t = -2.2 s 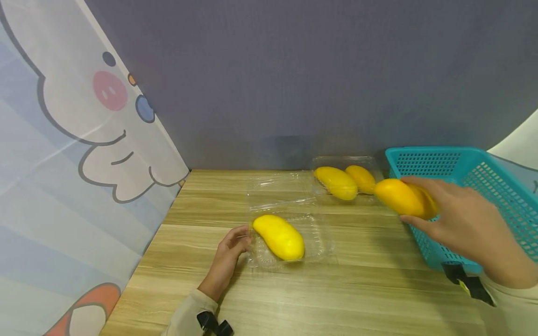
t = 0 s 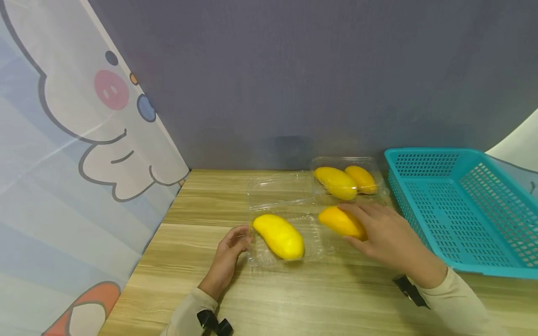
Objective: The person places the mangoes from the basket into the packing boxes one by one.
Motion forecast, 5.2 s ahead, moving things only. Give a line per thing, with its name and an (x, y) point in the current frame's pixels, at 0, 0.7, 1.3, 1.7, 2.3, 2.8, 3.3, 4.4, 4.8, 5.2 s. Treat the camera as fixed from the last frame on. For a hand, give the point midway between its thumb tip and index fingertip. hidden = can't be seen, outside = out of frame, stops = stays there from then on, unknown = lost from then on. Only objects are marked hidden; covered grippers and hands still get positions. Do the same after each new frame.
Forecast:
small orange-yellow mango: (343, 222) (331, 233) (326, 230) (318, 231) (312, 232) stops
right hand: (345, 225) (331, 237) (327, 234) (318, 233) (306, 233) (305, 233) (309, 233) (327, 217) stops

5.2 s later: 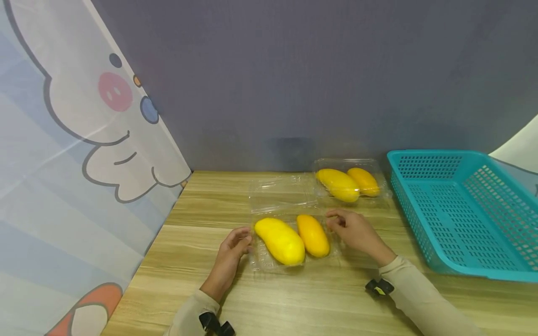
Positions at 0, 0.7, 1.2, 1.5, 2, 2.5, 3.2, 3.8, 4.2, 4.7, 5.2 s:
small orange-yellow mango: (313, 235) (310, 240) (308, 239) (308, 239) (308, 239) (308, 239) (308, 239) (308, 239) (308, 239) (307, 235) (305, 227)
left hand: (248, 237) (242, 232) (245, 222) (245, 220) (244, 217) (244, 213) (233, 201) (226, 198) (231, 202) (231, 205) (233, 209)
right hand: (328, 222) (324, 225) (322, 225) (322, 225) (322, 224) (323, 224) (326, 215) (324, 218) (318, 246) (324, 247) (323, 234)

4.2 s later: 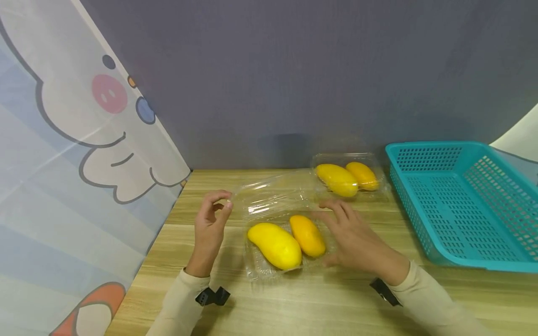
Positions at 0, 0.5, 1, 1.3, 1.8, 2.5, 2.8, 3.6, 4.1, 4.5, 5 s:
small orange-yellow mango: (308, 236) (306, 232) (304, 224) stops
large yellow mango: (276, 245) (274, 239) (273, 231) stops
left hand: (228, 202) (229, 204) (230, 208) (230, 210) (230, 214) (237, 234) (240, 238) (239, 240) (242, 257) (246, 258) (246, 259)
right hand: (317, 243) (323, 244) (321, 230) (320, 216) (328, 201) (328, 220) (330, 226) (327, 233) (327, 232) (326, 233) (324, 241)

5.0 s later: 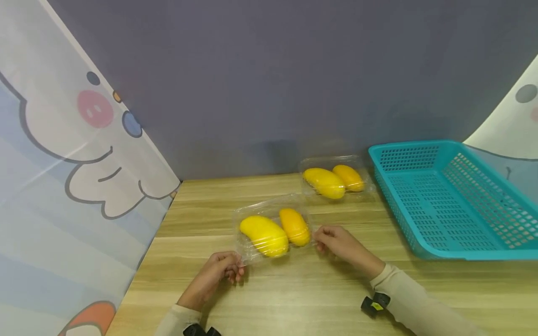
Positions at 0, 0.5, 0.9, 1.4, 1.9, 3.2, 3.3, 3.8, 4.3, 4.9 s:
left hand: (239, 267) (240, 268) (239, 267) (239, 269) (239, 268) (236, 266) (235, 264) (233, 260) (234, 239) (281, 245)
right hand: (315, 243) (316, 247) (317, 249) (315, 250) (316, 250) (315, 249) (314, 251) (311, 255) stops

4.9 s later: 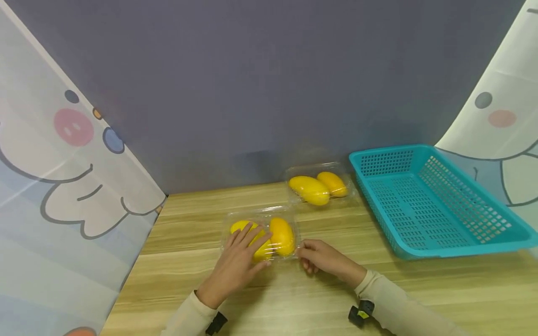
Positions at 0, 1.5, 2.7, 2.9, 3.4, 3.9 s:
small orange-yellow mango: (282, 236) (271, 226) (268, 212) (269, 210) (269, 205) (268, 200)
clear plastic clamshell box: (261, 236) (251, 226) (249, 213) (249, 211) (250, 205) (250, 200)
large yellow mango: (252, 240) (242, 228) (242, 215) (242, 213) (242, 208) (242, 203)
left hand: (270, 254) (257, 240) (255, 224) (255, 221) (255, 215) (256, 209)

